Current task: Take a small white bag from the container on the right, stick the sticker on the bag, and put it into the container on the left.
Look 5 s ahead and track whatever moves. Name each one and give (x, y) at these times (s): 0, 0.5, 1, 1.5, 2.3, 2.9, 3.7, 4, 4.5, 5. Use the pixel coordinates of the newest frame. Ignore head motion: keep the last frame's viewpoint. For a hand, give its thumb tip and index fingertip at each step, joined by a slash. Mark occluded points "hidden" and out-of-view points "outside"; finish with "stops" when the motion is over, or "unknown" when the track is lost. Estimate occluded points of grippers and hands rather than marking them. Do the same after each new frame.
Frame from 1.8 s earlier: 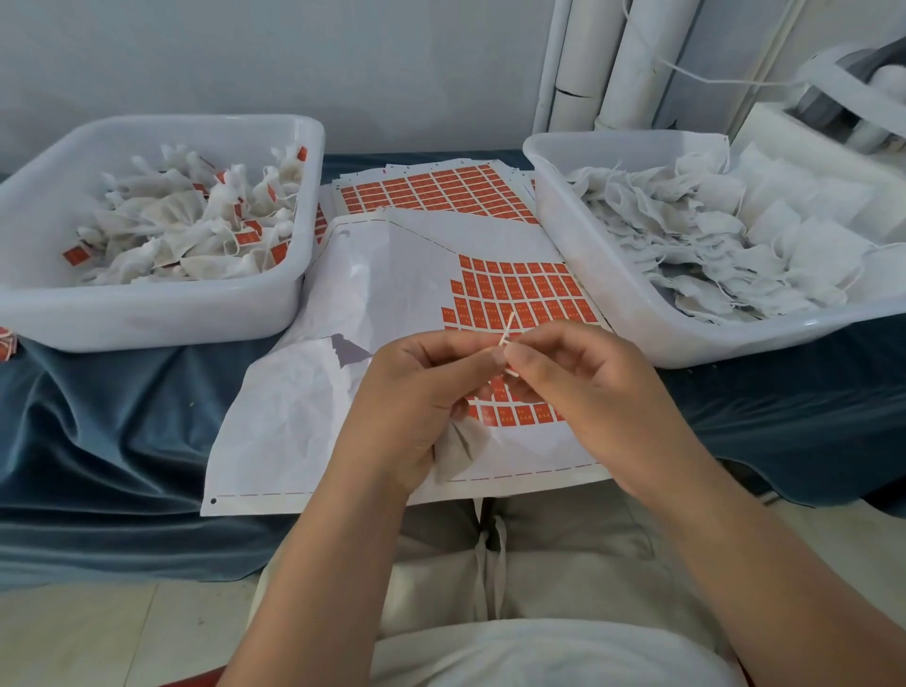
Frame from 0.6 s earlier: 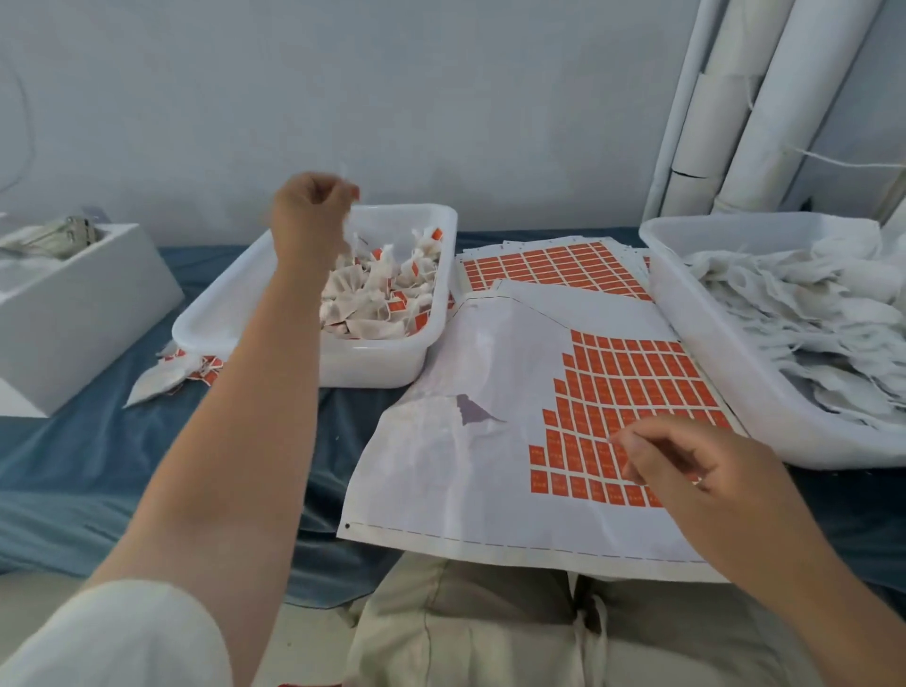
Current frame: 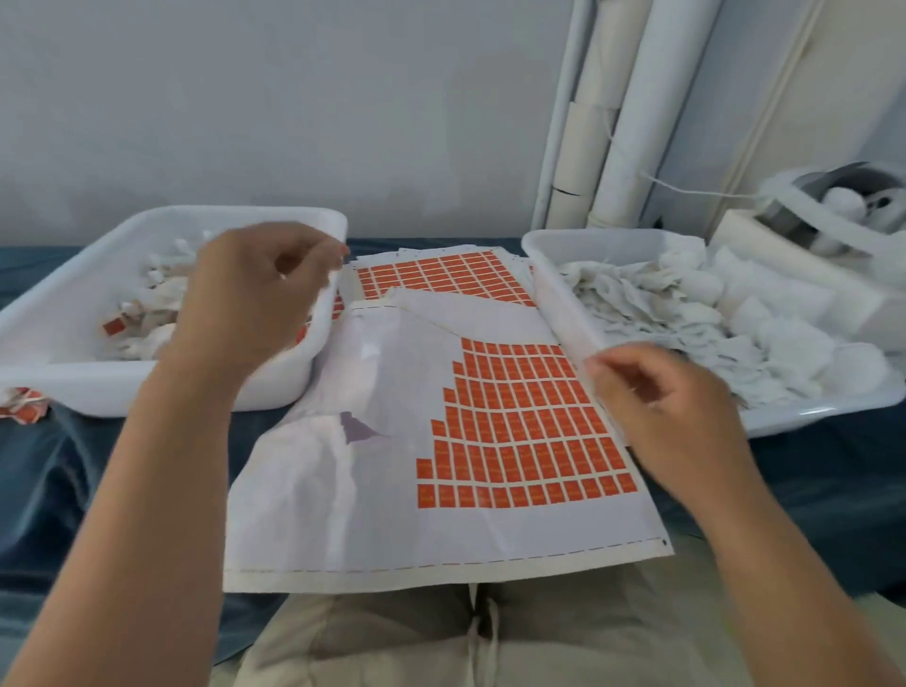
small white drawstring bag: hidden (695, 386) (672, 350) (532, 482) (506, 450) (505, 497) (494, 525) (528, 499) (537, 504) (548, 507)
left hand: (325, 244)/(338, 265) (489, 406)/(501, 437) (524, 424)/(534, 416) (545, 452)/(537, 468) (504, 423)/(520, 380) (523, 413)/(542, 448) (419, 379)/(443, 381) (454, 391)/(474, 399) (513, 432)/(515, 436) (503, 430)/(511, 428)
right hand: (589, 368)/(582, 368) (693, 356)/(696, 373) (664, 289)/(654, 306) (535, 417)/(514, 417) (547, 423)/(561, 460) (593, 366)/(529, 404) (477, 467)/(464, 524) (525, 430)/(468, 451) (514, 453)/(513, 509) (518, 432)/(498, 493)

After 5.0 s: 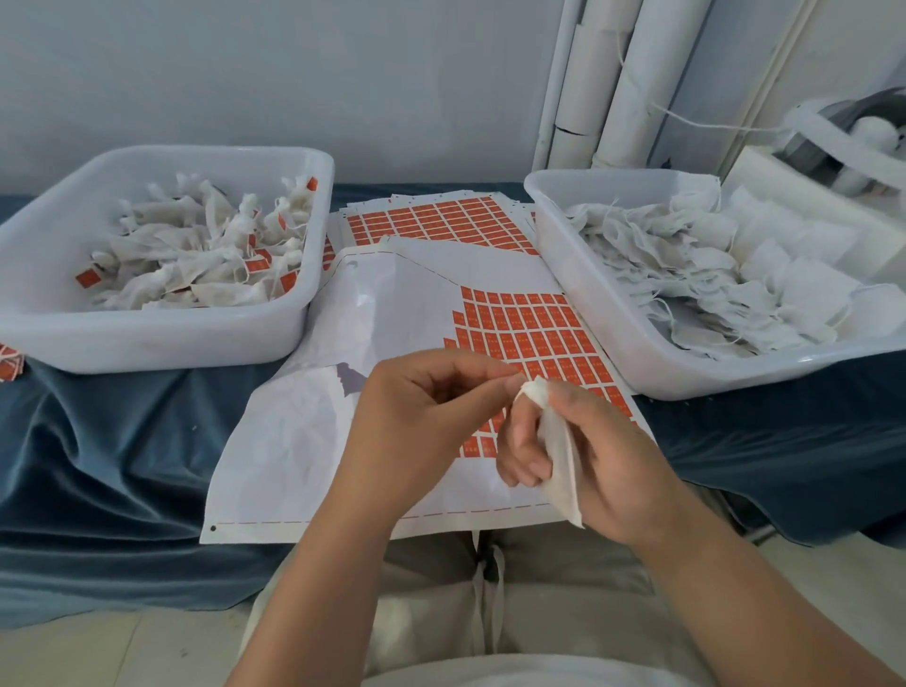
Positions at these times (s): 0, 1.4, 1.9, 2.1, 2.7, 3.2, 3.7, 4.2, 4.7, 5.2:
small white drawstring bag: (559, 453) (586, 471) (589, 456) (584, 450) (574, 457) (531, 452) (574, 453) (558, 459) (547, 431) (542, 411)
left hand: (511, 375)/(519, 373) (522, 424)/(536, 436) (518, 405)/(526, 403) (520, 405)/(534, 402) (505, 407)/(515, 410) (500, 402)/(487, 428) (491, 382)/(512, 402) (487, 371)/(492, 400) (527, 390)/(535, 411) (497, 365)/(516, 386)
right hand: (528, 377)/(506, 440) (520, 409)/(528, 452) (530, 390)/(547, 431) (532, 381)/(549, 424) (525, 388)/(534, 432) (508, 390)/(509, 446) (513, 388)/(522, 419) (513, 401)/(491, 444) (512, 429)/(476, 350) (507, 408)/(525, 350)

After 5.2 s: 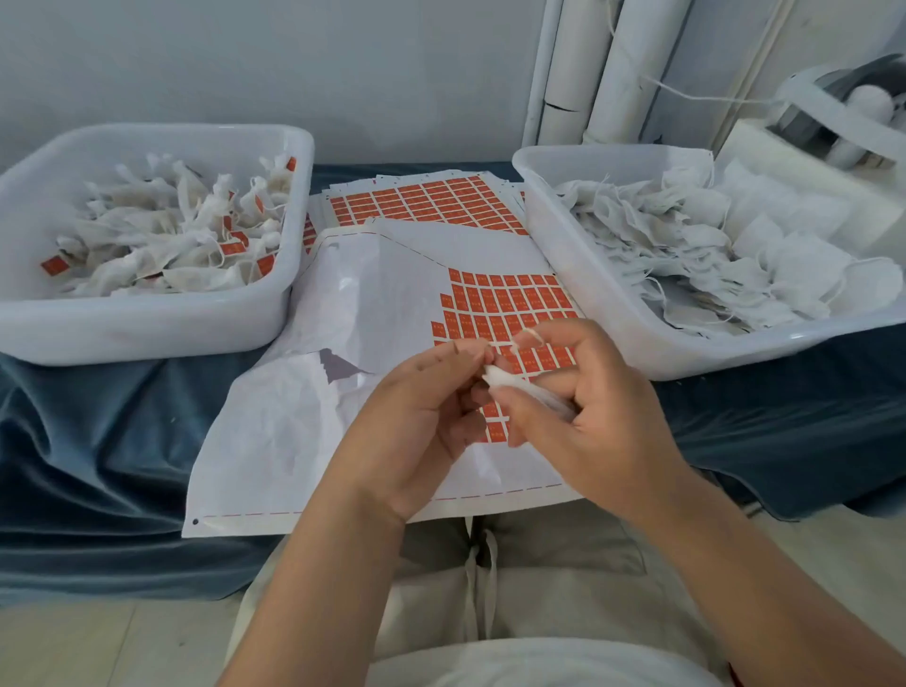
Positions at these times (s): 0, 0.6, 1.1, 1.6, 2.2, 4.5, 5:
small white drawstring bag: (532, 394) (540, 484) (594, 403) (526, 459) (583, 435) (555, 438) (549, 429)
left hand: (485, 347)/(505, 368) (405, 301)/(425, 310) (476, 337)/(479, 355) (473, 341)/(480, 358) (506, 377)/(531, 370) (465, 390)/(508, 424) (509, 358)/(516, 362)
right hand: (495, 391)/(514, 330) (480, 425)/(448, 465) (557, 327)/(497, 313) (492, 398)/(463, 454) (539, 356)/(521, 411) (515, 376)/(500, 425) (518, 355)/(495, 399)

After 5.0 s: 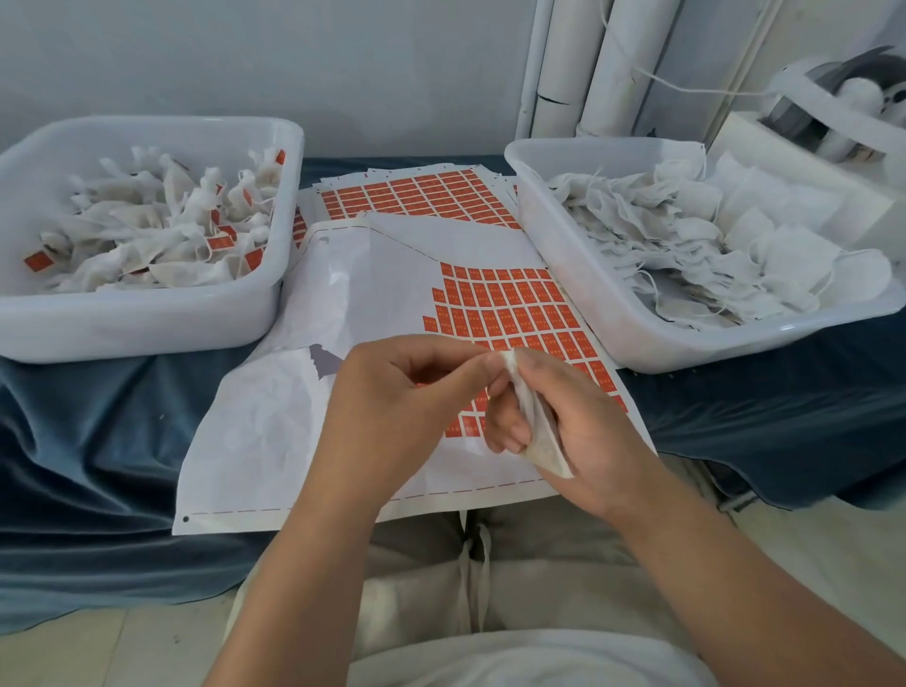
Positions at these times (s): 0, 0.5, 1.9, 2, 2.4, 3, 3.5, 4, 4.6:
small white drawstring bag: (539, 422) (525, 424) (550, 439) (555, 425) (512, 428) (517, 428) (542, 430) (538, 430) (579, 441)
left hand: (499, 351)/(506, 356) (477, 348)/(484, 370) (478, 363)/(480, 357) (481, 369)/(480, 367) (479, 398)/(475, 415) (479, 358)/(509, 358) (491, 357)/(510, 360) (490, 374)/(488, 374) (502, 390)/(523, 406)
right hand: (509, 348)/(485, 393) (490, 371)/(468, 380) (509, 373)/(488, 404) (522, 367)/(493, 388) (481, 379)/(482, 421) (499, 364)/(467, 404) (509, 360)/(482, 404) (506, 362)/(480, 405) (503, 381)/(510, 415)

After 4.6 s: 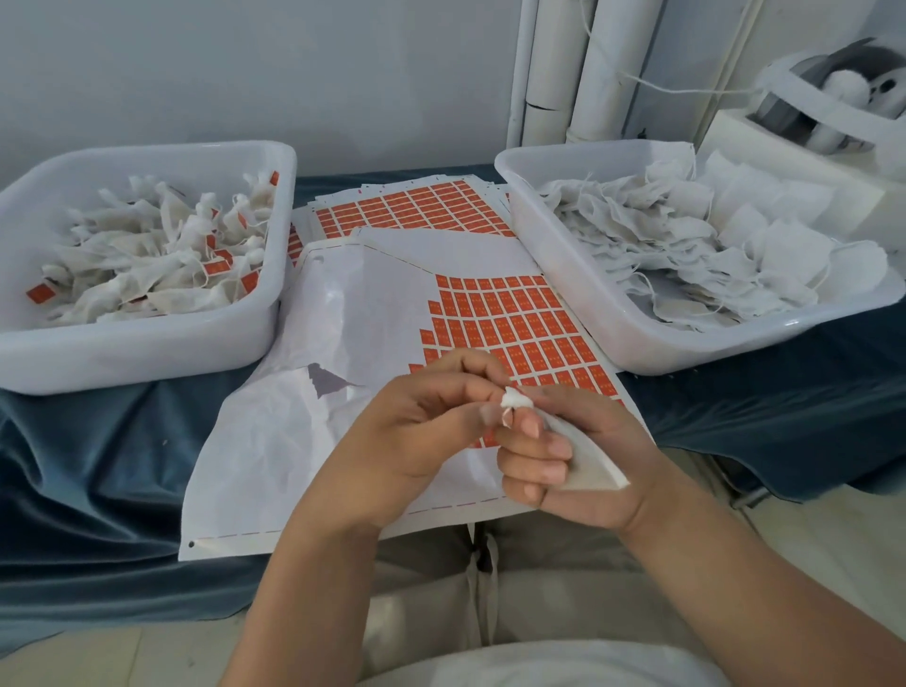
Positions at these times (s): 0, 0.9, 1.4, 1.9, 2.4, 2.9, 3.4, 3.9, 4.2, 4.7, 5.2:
small white drawstring bag: (578, 450) (573, 444) (580, 427) (579, 428) (571, 427) (564, 431) (551, 433) (570, 447) (568, 441) (564, 437) (520, 434)
left hand: (498, 403)/(521, 417) (502, 400)/(517, 418) (493, 385)/(519, 380) (483, 376)/(493, 376) (496, 379)/(500, 335) (494, 387)/(510, 391) (487, 387)/(495, 399) (504, 408)/(500, 424) (501, 402)/(488, 409) (487, 397)/(489, 399) (480, 403)/(469, 423)
right hand: (499, 393)/(507, 427) (502, 386)/(514, 415) (507, 367)/(506, 390) (507, 365)/(506, 389) (511, 365)/(507, 395) (512, 366)/(512, 402) (501, 374)/(496, 410) (497, 398)/(511, 424) (501, 388)/(513, 414) (507, 375)/(517, 408) (491, 372)/(479, 418)

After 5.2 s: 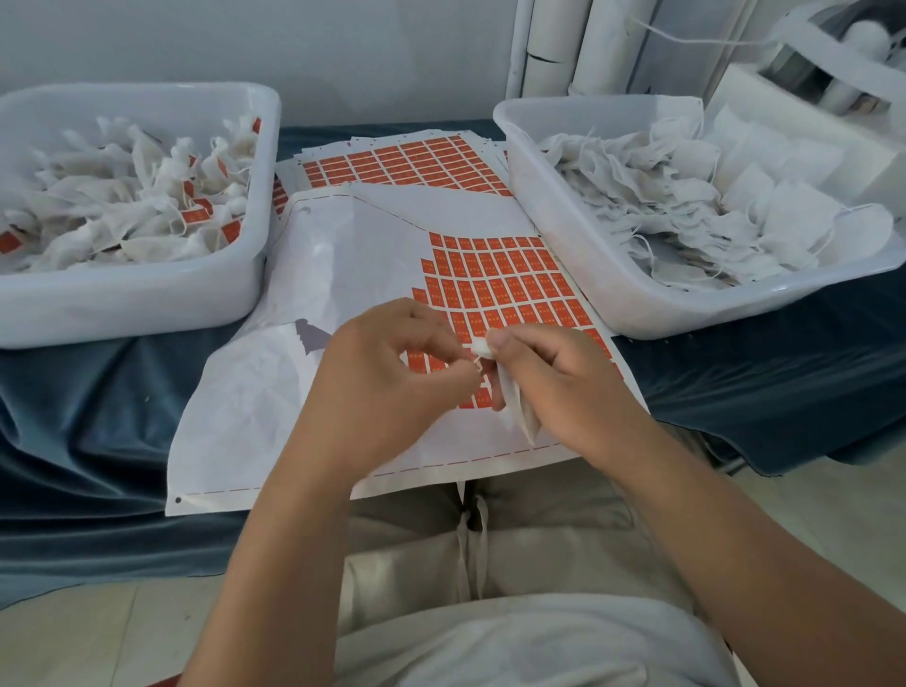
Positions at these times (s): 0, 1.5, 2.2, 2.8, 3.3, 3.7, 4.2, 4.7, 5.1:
small white drawstring bag: (514, 392) (509, 371) (503, 364) (509, 381) (519, 378) (511, 374) (555, 351) (459, 529) (477, 472)
left hand: (474, 360)/(463, 380) (473, 307)/(488, 314) (468, 311)/(476, 338) (462, 303)/(485, 326) (446, 297)/(482, 318) (431, 300)/(451, 316) (456, 311)/(456, 338) (366, 306)/(378, 320) (453, 386)/(443, 347)
right hand: (486, 330)/(473, 376) (492, 321)/(478, 336) (505, 309)/(477, 310) (491, 312)/(461, 309) (508, 295)/(481, 318) (502, 305)/(473, 322) (541, 276)/(522, 291) (378, 468)/(406, 482) (445, 387)/(456, 352)

